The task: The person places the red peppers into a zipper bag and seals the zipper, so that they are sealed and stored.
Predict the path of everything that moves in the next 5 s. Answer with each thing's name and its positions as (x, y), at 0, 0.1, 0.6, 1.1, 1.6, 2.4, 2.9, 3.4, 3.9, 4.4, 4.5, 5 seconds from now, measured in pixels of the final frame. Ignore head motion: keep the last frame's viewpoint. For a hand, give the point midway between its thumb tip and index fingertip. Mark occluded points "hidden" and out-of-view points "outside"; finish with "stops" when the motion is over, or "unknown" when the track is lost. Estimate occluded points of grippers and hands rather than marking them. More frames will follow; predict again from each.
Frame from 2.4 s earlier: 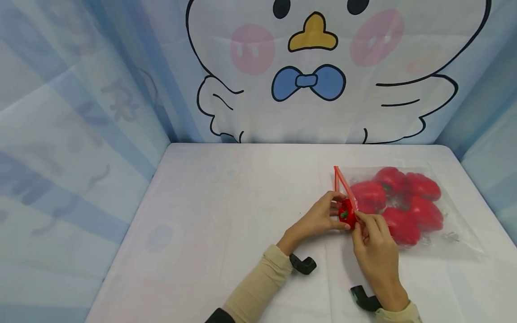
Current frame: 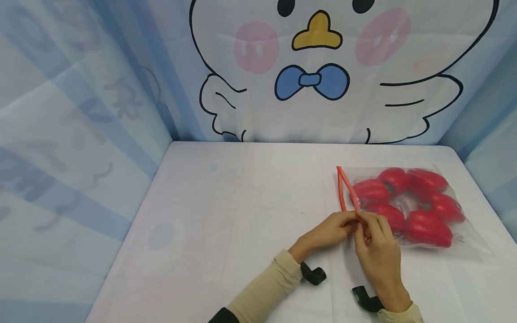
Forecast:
left hand: (360, 223) (359, 223) (347, 208) (340, 203) (337, 202) (343, 213) (354, 236) (363, 245) (364, 251) stops
right hand: (359, 219) (358, 220) (357, 220) (354, 223) (352, 224) (352, 227) (363, 236) (375, 249) (364, 256) stops

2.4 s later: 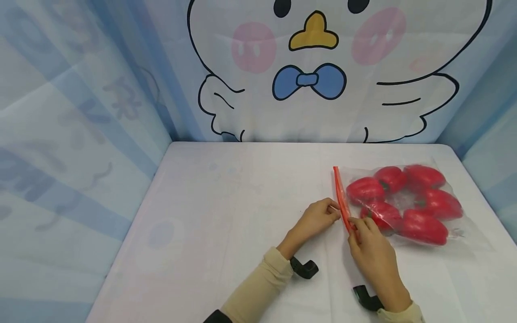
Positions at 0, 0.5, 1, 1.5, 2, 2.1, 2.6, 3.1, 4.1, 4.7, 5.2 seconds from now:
left hand: (340, 212) (352, 234) (360, 243) (361, 249) (360, 248) (360, 248) (362, 249) (357, 233) (350, 207) (347, 197) (344, 189)
right hand: (350, 226) (360, 235) (372, 247) (362, 254) (356, 251) (356, 251) (358, 252) stops

